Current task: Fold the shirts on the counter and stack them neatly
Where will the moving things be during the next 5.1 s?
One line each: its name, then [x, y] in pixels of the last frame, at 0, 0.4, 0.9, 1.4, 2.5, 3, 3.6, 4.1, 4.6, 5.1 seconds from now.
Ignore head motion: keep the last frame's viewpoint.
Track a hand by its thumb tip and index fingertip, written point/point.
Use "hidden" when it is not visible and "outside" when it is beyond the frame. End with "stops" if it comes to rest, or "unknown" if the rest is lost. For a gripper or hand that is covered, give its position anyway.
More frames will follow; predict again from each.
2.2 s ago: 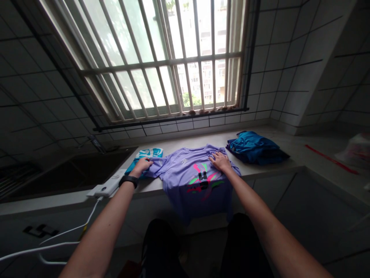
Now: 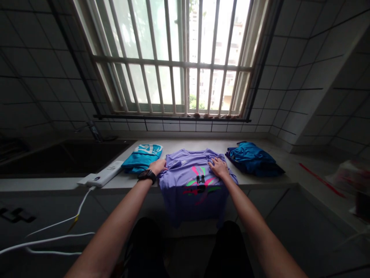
purple T-shirt: [194, 179] [194, 179] [194, 178] [194, 178] [194, 179] [194, 179] [194, 180] [193, 171] [191, 178] [191, 172]
left hand: [170, 170]/[165, 168] [166, 169]/[164, 168] [166, 169]/[164, 168] [169, 168]/[167, 166] [167, 169]/[165, 168] [167, 170]/[165, 168] [172, 163]/[170, 161] [169, 146]/[168, 145] [168, 183]/[172, 181] [165, 160]/[167, 157]
right hand: [209, 163]/[211, 159] [209, 163]/[211, 159] [209, 163]/[211, 159] [209, 163]/[211, 159] [209, 163]/[211, 159] [209, 162]/[211, 160] [212, 161]/[212, 160] [212, 149]/[210, 146] [223, 183]/[212, 176] [221, 166]/[213, 159]

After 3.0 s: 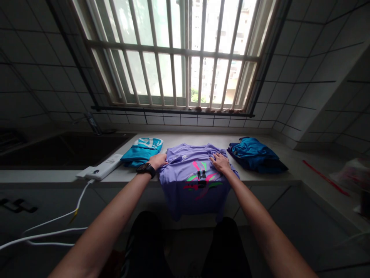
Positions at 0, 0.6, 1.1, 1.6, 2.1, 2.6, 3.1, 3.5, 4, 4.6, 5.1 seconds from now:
purple T-shirt: [195, 174] [194, 175] [193, 166] [192, 173] [192, 167] stops
left hand: [167, 164]/[165, 163] [172, 158]/[170, 156] [170, 140]/[168, 139] [168, 178]/[172, 176] [165, 155]/[168, 151] [176, 172]/[178, 167] [175, 163]/[174, 164] [177, 163]/[178, 159] stops
right hand: [210, 157]/[212, 155] [213, 157]/[213, 155] [214, 144]/[211, 141] [224, 179]/[213, 172] [223, 162]/[214, 154] [229, 171]/[219, 163] [222, 167]/[219, 162] [215, 164]/[217, 159] unknown

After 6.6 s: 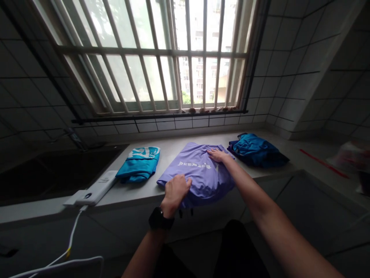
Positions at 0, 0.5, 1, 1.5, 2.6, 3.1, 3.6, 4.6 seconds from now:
purple T-shirt: [198, 171] [199, 172] [196, 173] [199, 163] [194, 175] [192, 175] [192, 175] [200, 159]
left hand: [188, 178]/[184, 180] [176, 202]/[181, 181] [170, 189]/[169, 186] [184, 158]/[187, 155] [185, 168]/[182, 164] [183, 156]/[180, 153] [178, 170]/[175, 162] [190, 156]/[181, 146]
right hand: [204, 158]/[205, 153] [210, 202]/[205, 185] [219, 181]/[210, 179] [216, 161]/[209, 161] [204, 178]/[202, 175] [205, 178]/[203, 175] [209, 180]/[202, 174] [211, 153]/[216, 150]

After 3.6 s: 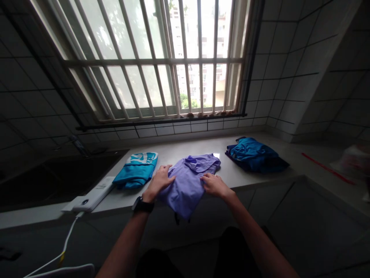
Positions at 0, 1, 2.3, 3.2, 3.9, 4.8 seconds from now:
purple T-shirt: [188, 181] [196, 165] [134, 163] [136, 166] [132, 167] [132, 167]
left hand: [174, 177]/[172, 168] [187, 162]/[179, 152] [126, 161]/[126, 158] [143, 164]/[142, 167] [176, 180]/[178, 181] [175, 180]/[177, 178]
right hand: [205, 187]/[199, 181] [207, 159]/[214, 156] [134, 171]/[134, 166] [195, 173]/[192, 174] [199, 175]/[198, 176] [239, 159]/[245, 154]

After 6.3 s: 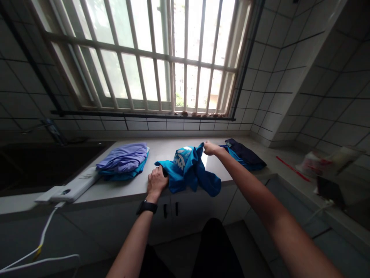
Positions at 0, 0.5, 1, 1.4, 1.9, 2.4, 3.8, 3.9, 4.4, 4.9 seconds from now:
blue T-shirt with white print: [188, 168] [182, 172] [186, 184] [186, 184] [179, 187] [184, 181] [190, 183] [192, 186] [175, 183] [175, 183]
left hand: [166, 172]/[164, 169] [170, 174]/[167, 171] [163, 190]/[165, 186] [176, 166]/[174, 163] [156, 162]/[153, 160] [172, 163]/[168, 161] [167, 159]/[163, 144] [178, 165]/[176, 148] [144, 132]/[140, 139] [128, 136]/[125, 144]
right hand: [203, 149]/[200, 144] [191, 166]/[193, 166] [196, 140]/[191, 141] [183, 161]/[181, 159] [196, 140]/[190, 139] [202, 130]/[199, 131] [185, 141]/[185, 144] [179, 144]/[178, 145] [194, 170]/[195, 168] [188, 148]/[194, 157]

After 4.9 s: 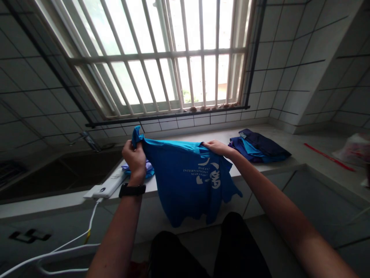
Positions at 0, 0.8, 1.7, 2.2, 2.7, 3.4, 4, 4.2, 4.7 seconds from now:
blue T-shirt with white print: [188, 179] [198, 185] [194, 184] [177, 192] [187, 179] [198, 183] [194, 183] [198, 183] [193, 183]
left hand: [141, 139]/[139, 146] [188, 155]/[187, 158] [182, 142]/[181, 142] [163, 141]/[163, 141] unknown
right hand: [198, 144]/[205, 153] [194, 159]/[191, 155] [183, 147]/[179, 138] [197, 152]/[197, 151] [210, 144]/[199, 136] [213, 156]/[210, 145] [207, 159]/[206, 154] stops

